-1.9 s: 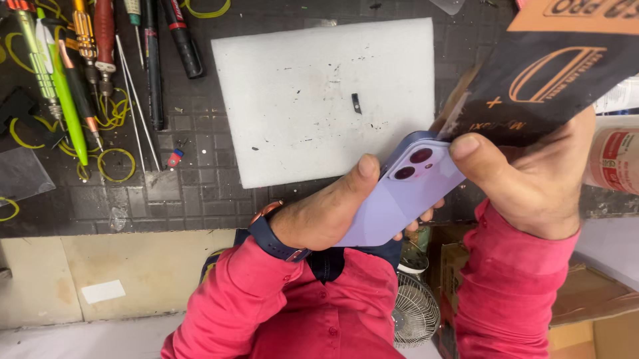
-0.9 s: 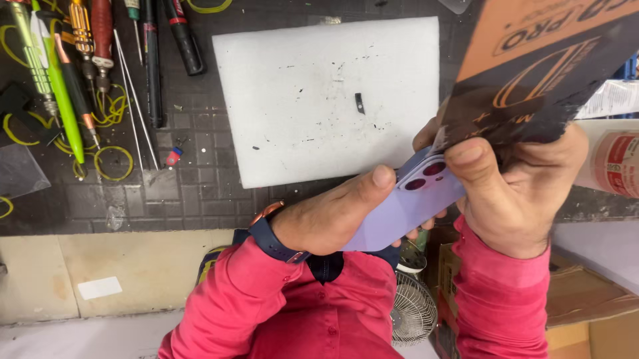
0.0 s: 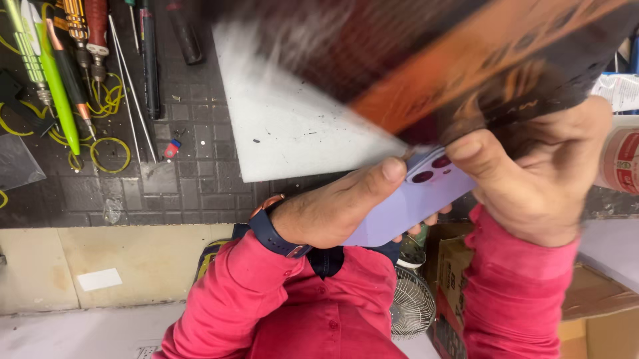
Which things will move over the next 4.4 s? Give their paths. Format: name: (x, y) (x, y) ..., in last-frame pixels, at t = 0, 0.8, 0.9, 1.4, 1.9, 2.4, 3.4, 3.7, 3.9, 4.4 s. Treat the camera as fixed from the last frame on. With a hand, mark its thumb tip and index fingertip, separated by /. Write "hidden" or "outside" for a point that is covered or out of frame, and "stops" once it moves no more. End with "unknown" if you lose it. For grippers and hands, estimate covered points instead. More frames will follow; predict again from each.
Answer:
lavender smartphone: (409, 201) (406, 205) (403, 205) (405, 210) (409, 203) (400, 186) (406, 206) (413, 211) (410, 204) (398, 181)
black and orange plastic sheet: (449, 60) (305, 154) (304, 163) (314, 92) (384, 54) (475, 46) (537, 61) (510, 73) (507, 62) (567, 75)
left hand: (388, 164)/(439, 198) (408, 187)/(438, 208) (413, 188)/(443, 210) (392, 156)/(433, 209) (391, 154)/(442, 177) (371, 140)/(438, 180) (384, 171)/(434, 210) (394, 181)/(430, 224) (380, 173)/(434, 200) (340, 150)/(426, 168)
right hand: (453, 140)/(471, 105) (424, 170)/(431, 151) (421, 172)/(427, 157) (431, 159)/(420, 134) (456, 130)/(455, 103) (488, 117)/(492, 76) (493, 153)/(501, 129) (488, 160)/(480, 134) (483, 156)/(482, 133) (492, 148)/(504, 139)

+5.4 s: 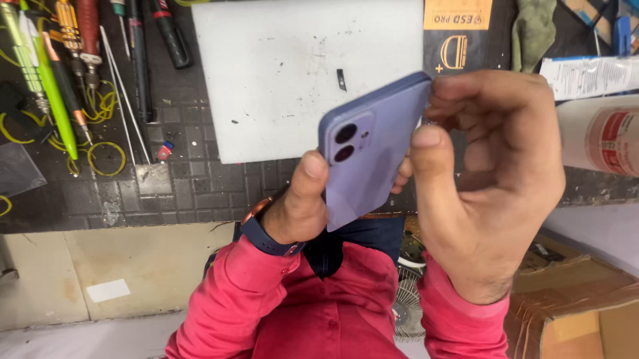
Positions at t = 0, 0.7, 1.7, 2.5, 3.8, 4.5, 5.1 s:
lavender smartphone: (371, 150) (380, 163) (381, 167) (342, 185) (394, 199) (397, 212) (399, 214)
black and orange plastic sheet: (457, 25) (457, 25) (457, 25) (457, 25) (491, 18) outside outside
left hand: (303, 159)/(400, 143) (317, 178)/(412, 155) (323, 181)/(413, 154) (257, 203)/(380, 149) (336, 260)/(406, 147) (333, 267)/(413, 157) (339, 267)/(415, 163)
right hand: (428, 131)/(461, 104) (431, 114)/(461, 109) (435, 126)/(474, 108) (399, 136)/(399, 100) (458, 78)/(508, 51) (551, 180)/(573, 160) (540, 182)/(568, 168)

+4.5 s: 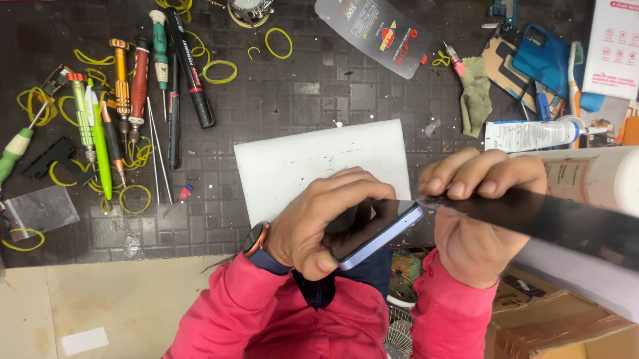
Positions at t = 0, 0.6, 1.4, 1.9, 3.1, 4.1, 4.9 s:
lavender smartphone: (373, 232) (374, 234) (365, 238) (389, 226) (270, 187) (280, 200) (315, 180)
black and orange plastic sheet: (544, 217) (535, 230) (488, 294) (480, 299) (459, 188) (471, 206) (492, 198)
left hand: (329, 265)/(384, 196) (333, 266)/(386, 201) (330, 265)/(389, 196) (335, 252)/(389, 192) (279, 221)/(316, 150) (239, 227)/(321, 200) (270, 200)/(341, 142)
right hand: (472, 204)/(489, 192) (463, 205)/(484, 197) (440, 236)/(449, 234) (397, 246)/(416, 231) (375, 212)/(377, 214) (383, 212)/(378, 211) (406, 224)/(403, 220)

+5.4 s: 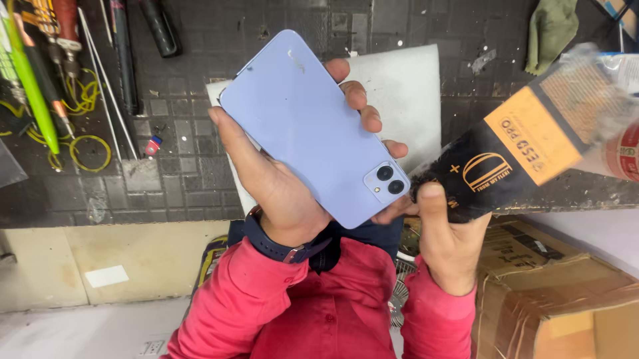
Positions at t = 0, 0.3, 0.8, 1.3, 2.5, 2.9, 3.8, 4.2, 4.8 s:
lavender smartphone: (313, 130) (316, 131) (327, 133) (333, 139) (345, 133) (358, 142) (357, 147) (363, 150) (370, 155)
black and orange plastic sheet: (519, 143) (528, 161) (519, 157) (518, 169) (518, 196) (507, 164) (502, 147) (500, 150) (508, 142)
left hand: (207, 112)/(341, 77) (213, 107)/(351, 94) (234, 102)/(371, 107) (246, 103)/(377, 108) (263, 92)/(385, 106) (284, 100)/(390, 103) (278, 90)/(389, 114) (287, 95)/(395, 118) (300, 96)/(397, 116)
right hand: (430, 186)/(427, 182) (427, 190)/(418, 193) (423, 189)/(411, 189) (423, 196)/(419, 213) (418, 190)/(403, 196) (417, 187)/(407, 178) (420, 194)/(418, 208) (419, 197)/(417, 209) (423, 181)/(411, 188)

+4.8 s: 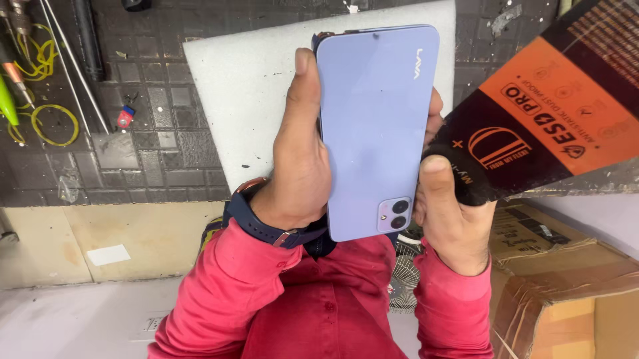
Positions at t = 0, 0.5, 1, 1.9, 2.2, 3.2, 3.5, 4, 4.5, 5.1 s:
lavender smartphone: (375, 133) (372, 132) (373, 137) (356, 128) (348, 118) (357, 120) (351, 117) (345, 113) (334, 110) (322, 108)
black and orange plastic sheet: (539, 118) (544, 111) (565, 143) (553, 88) (558, 94) (530, 112) (530, 112) (520, 116) (531, 137) (512, 163)
left hand: (292, 60)/(409, 86) (287, 56)/(411, 90) (285, 65)/(417, 98) (257, 60)/(391, 95) (249, 59)/(389, 91) (258, 59)/(395, 103) (256, 52)/(395, 85) (247, 57)/(383, 92) (235, 63)/(378, 89) (226, 60)/(358, 69)
right hand: (435, 163)/(420, 170) (436, 169)/(430, 175) (445, 173)/(426, 173) (463, 160)/(464, 141) (463, 163)/(459, 152) (425, 177)/(440, 172) (420, 178)/(428, 178) (423, 185)/(430, 192) (430, 189)/(431, 198) (414, 199)/(412, 194)

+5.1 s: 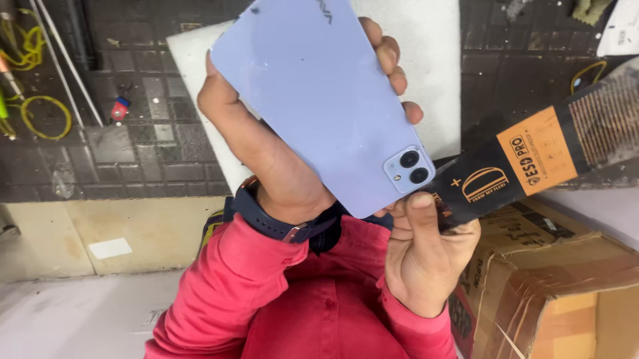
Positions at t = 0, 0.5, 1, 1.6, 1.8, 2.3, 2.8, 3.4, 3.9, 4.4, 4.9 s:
lavender smartphone: (321, 100) (319, 99) (317, 98) (317, 99) (315, 97) (319, 101) (336, 103) (344, 102) (338, 103) (326, 97) (317, 91)
black and orange plastic sheet: (527, 158) (559, 194) (536, 158) (543, 143) (541, 148) (543, 142) (529, 139) (531, 127) (536, 154) (528, 195) (501, 202)
left hand: (215, 47)/(360, 56) (217, 59)/(354, 62) (214, 59)/(356, 59) (204, 63)/(357, 64) (210, 63)/(359, 63) (219, 55)/(368, 62) (238, 44)/(394, 72) (234, 34)/(394, 70) (230, 38)/(392, 61) (211, 49)/(369, 41) (200, 55)/(351, 40)
right hand: (420, 195)/(418, 190) (435, 193)/(437, 181) (426, 189)/(431, 185) (446, 174)/(443, 179) (444, 174)/(444, 178) (447, 173)/(451, 174) (442, 171)/(455, 168) (440, 173)/(441, 175) (440, 185)/(439, 185) (436, 190)/(432, 180) (419, 191)/(408, 187)

